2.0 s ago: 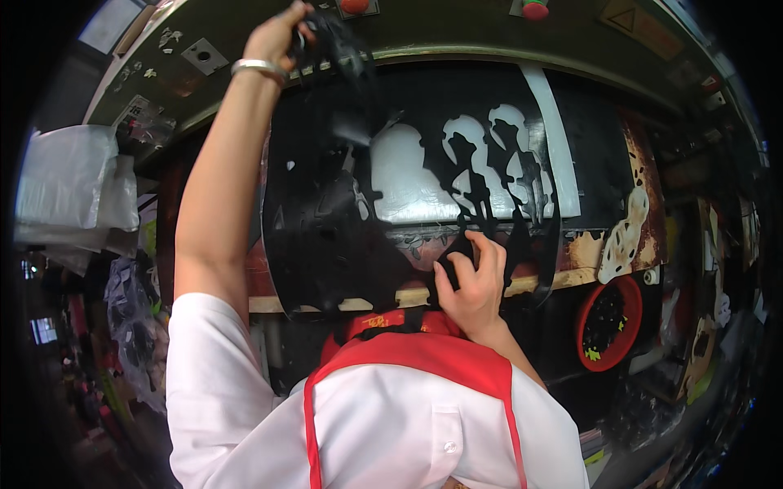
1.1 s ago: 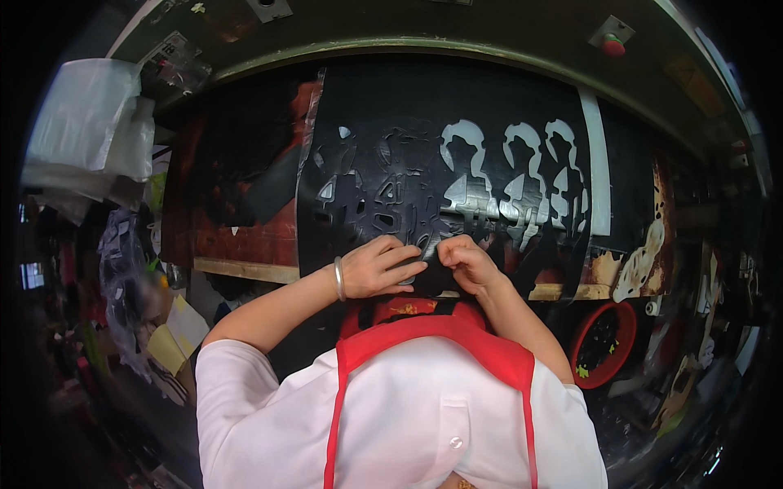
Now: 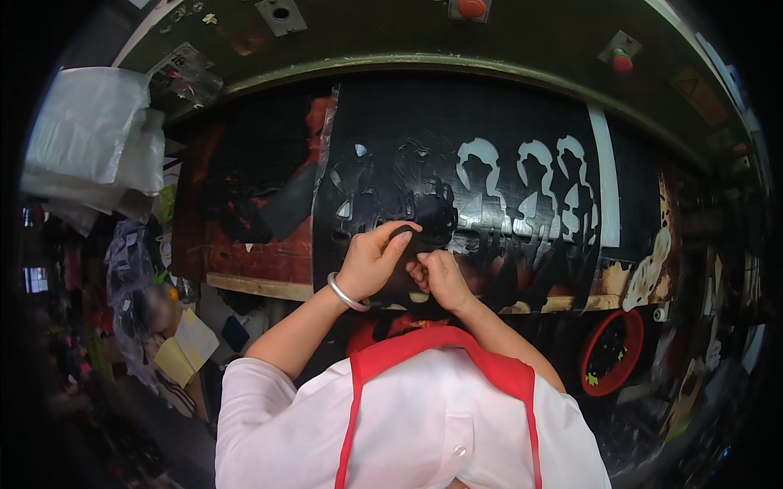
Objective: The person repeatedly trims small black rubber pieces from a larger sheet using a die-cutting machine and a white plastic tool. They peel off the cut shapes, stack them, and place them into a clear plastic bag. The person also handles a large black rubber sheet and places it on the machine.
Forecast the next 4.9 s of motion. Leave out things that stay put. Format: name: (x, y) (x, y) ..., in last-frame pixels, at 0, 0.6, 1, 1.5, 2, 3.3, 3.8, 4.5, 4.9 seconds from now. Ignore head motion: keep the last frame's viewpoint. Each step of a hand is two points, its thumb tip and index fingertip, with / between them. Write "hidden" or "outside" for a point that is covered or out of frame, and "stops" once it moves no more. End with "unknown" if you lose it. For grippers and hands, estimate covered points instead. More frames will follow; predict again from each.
black rubber sheet with cut-outs: (455, 189) (456, 193) (455, 194) (455, 189) (443, 195) (452, 185) (453, 173) (432, 181) (437, 177)
bunch of black rubber cut pieces: (414, 202) (415, 198) (415, 199) (266, 33) (369, 212) (268, 154) (117, 157) (240, 205) (240, 205)
left hand: (405, 234)/(415, 226) (408, 231)/(411, 226) (411, 240)/(412, 225) outside (351, 296)/(362, 288) (152, 136)/(178, 129) unknown
right hand: (417, 250)/(412, 276) (413, 257)/(411, 274) (420, 257)/(405, 272) (432, 250)/(423, 254) (381, 297)/(392, 301) (418, 221)/(421, 239) (420, 220)/(427, 236) (495, 220)/(502, 235) (520, 224)/(523, 238)

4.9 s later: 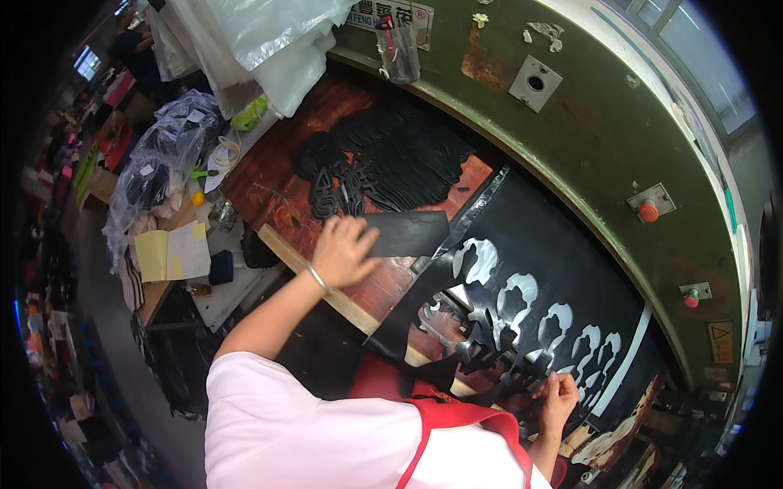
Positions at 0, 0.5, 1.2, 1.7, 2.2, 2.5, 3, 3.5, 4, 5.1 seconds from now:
black rubber sheet with cut-outs: (520, 300) (581, 343) (572, 342) (565, 345) (557, 342) (578, 324) (600, 281) (594, 266) (577, 285) (575, 320)
white sole-shaped cutting die: (602, 446) (602, 446) (611, 438) (619, 414) (628, 376) (565, 272) (572, 227) (572, 227) (572, 227) (532, 266)
sliding wooden table with white cutting board: (471, 269) (471, 269) (471, 269) (471, 269) (471, 269) (471, 269) (471, 269) (471, 289) (491, 275) (514, 298)
left hand: (376, 260)/(373, 233) (490, 242)/(501, 215) (460, 261)/(477, 233) (487, 277)/(492, 245) (493, 284)/(509, 266) (478, 274)/(492, 245) (488, 241)/(504, 217) (492, 224)/(479, 215) (469, 241)/(457, 241) (461, 294)/(475, 269)
right hand: (553, 373)/(548, 383) (577, 426)/(591, 427) (573, 439)/(598, 443) (605, 472)/(607, 451) (594, 419)/(604, 387) (525, 313)/(564, 281) (588, 267)/(619, 267) (671, 296)/(687, 322) (612, 371)/(603, 374) (481, 308)/(529, 278)

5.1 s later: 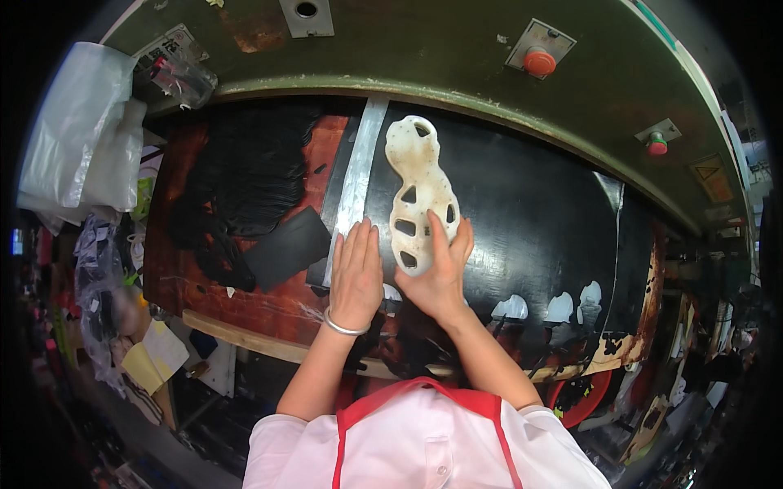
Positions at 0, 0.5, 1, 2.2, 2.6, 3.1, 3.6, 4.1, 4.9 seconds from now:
black rubber sheet with cut-outs: (489, 238) (489, 238) (518, 190) (499, 206) (497, 232) (483, 246) (488, 217) (481, 190) (493, 232)
white sole-shaped cutting die: (420, 196) (500, 208) (487, 160) (487, 160) (485, 192) (560, 225) (532, 176) (537, 177) (547, 179)
sliding wooden table with white cutting board: (416, 238) (416, 238) (459, 206) (462, 202) (447, 228) (450, 246) (460, 213) (474, 193) (474, 233)
left hand: (375, 260)/(372, 229) (368, 266)/(368, 235) (341, 245)/(336, 221) (338, 231)/(335, 240) (338, 306)/(342, 316) (330, 326)/(337, 337) (337, 245)/(340, 260) (347, 158)/(343, 175) (354, 205)/(347, 176)
right hand: (401, 264)/(432, 209) (478, 280)/(519, 234) (476, 237)/(497, 211) (619, 252)/(623, 251) (466, 259)/(505, 206) (536, 291)/(576, 250) (548, 183)/(600, 163) (616, 167)/(652, 180) (500, 232)/(542, 185)

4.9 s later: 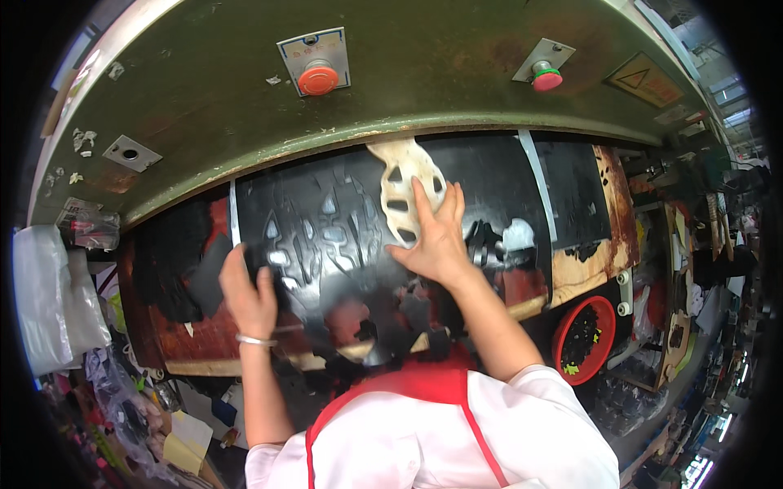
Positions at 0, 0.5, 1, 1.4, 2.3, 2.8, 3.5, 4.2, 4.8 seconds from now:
black rubber sheet with cut-outs: (391, 251) (383, 265) (395, 246) (390, 238) (395, 215) (389, 252) (448, 293) (448, 293) (460, 300)
white sole-shaped cutting die: (410, 186) (513, 245) (491, 190) (468, 138) (468, 138) (501, 197) (569, 276) (602, 286) (589, 290)
bunch of black rubber cut pieces: hidden hidden hidden hidden hidden hidden (516, 276) (491, 263) (514, 288)
sliding wooden table with white cutting board: (373, 257) (373, 257) (388, 251) (382, 249) (380, 226) (375, 249) (386, 221) stops
left hand: (259, 276)/(242, 255) (300, 328)/(290, 298) (261, 325)/(251, 301) (256, 315)/(264, 322) (254, 271)/(254, 279) (241, 307)/(238, 298) (523, 336)/(541, 323) (491, 255)/(490, 260) (502, 270)/(496, 275)
right hand: (403, 246)/(427, 182) (498, 303)/(539, 253) (463, 237)/(508, 202) (527, 136)/(552, 127) (530, 195)/(535, 212) (457, 247)/(500, 198) (551, 309)/(551, 263) (590, 308)/(602, 287) (495, 309)/(479, 325)

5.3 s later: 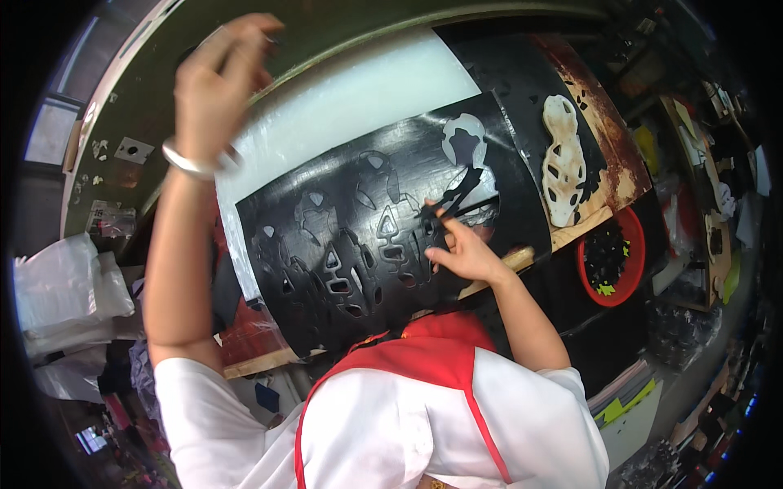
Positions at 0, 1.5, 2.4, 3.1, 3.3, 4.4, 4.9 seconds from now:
black rubber sheet with cut-outs: (391, 226) (389, 229) (389, 235) (364, 234) (377, 222) (390, 228) (364, 246)
bunch of black rubber cut pieces: (239, 55) (378, 245) (330, 254) (292, 260) (288, 261) (53, 322) (127, 329)
left hand: (256, 57)/(269, 40) (392, 330)/(398, 302) unknown
right hand: (429, 258)/(427, 203) (395, 285)/(385, 232) (351, 336)/(359, 330) (342, 319)/(360, 312) (321, 314)/(335, 325) (342, 304)/(342, 291) (380, 275)/(373, 269)

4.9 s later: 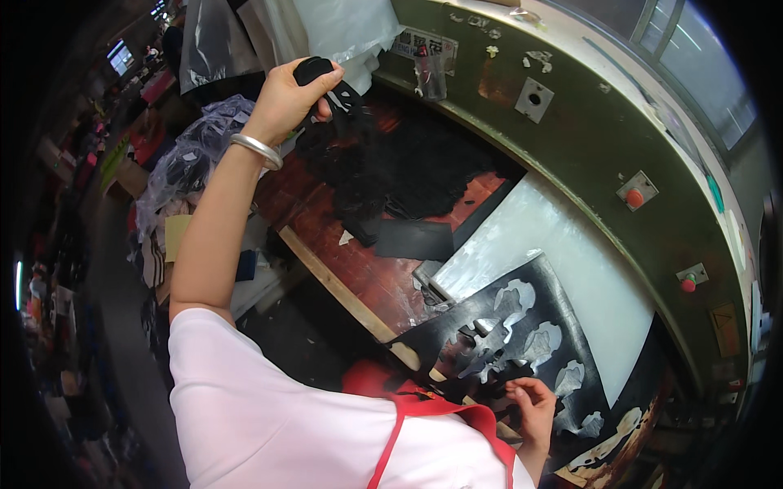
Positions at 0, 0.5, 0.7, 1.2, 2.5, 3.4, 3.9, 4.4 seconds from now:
black rubber sheet with cut-outs: (508, 355) (511, 353) (511, 353) (507, 369) (171, 416) (194, 352) stops
bunch of black rubber cut pieces: (343, 122) (363, 211) (358, 193) hidden hidden hidden hidden hidden
left hand: (339, 72)/(340, 74) (362, 172)/(369, 159) (382, 239)/(389, 219) (433, 325)/(439, 302) outside (390, 487)/(386, 487) (401, 471)/(405, 466) (405, 470)/(402, 464)
right hand: (514, 389)/(514, 381) (537, 390)/(535, 385) (566, 417)/(565, 413) (567, 445)/(567, 449) (79, 348)/(82, 350) (245, 434)/(243, 432) (268, 458)/(269, 455) (273, 484)/(274, 480)

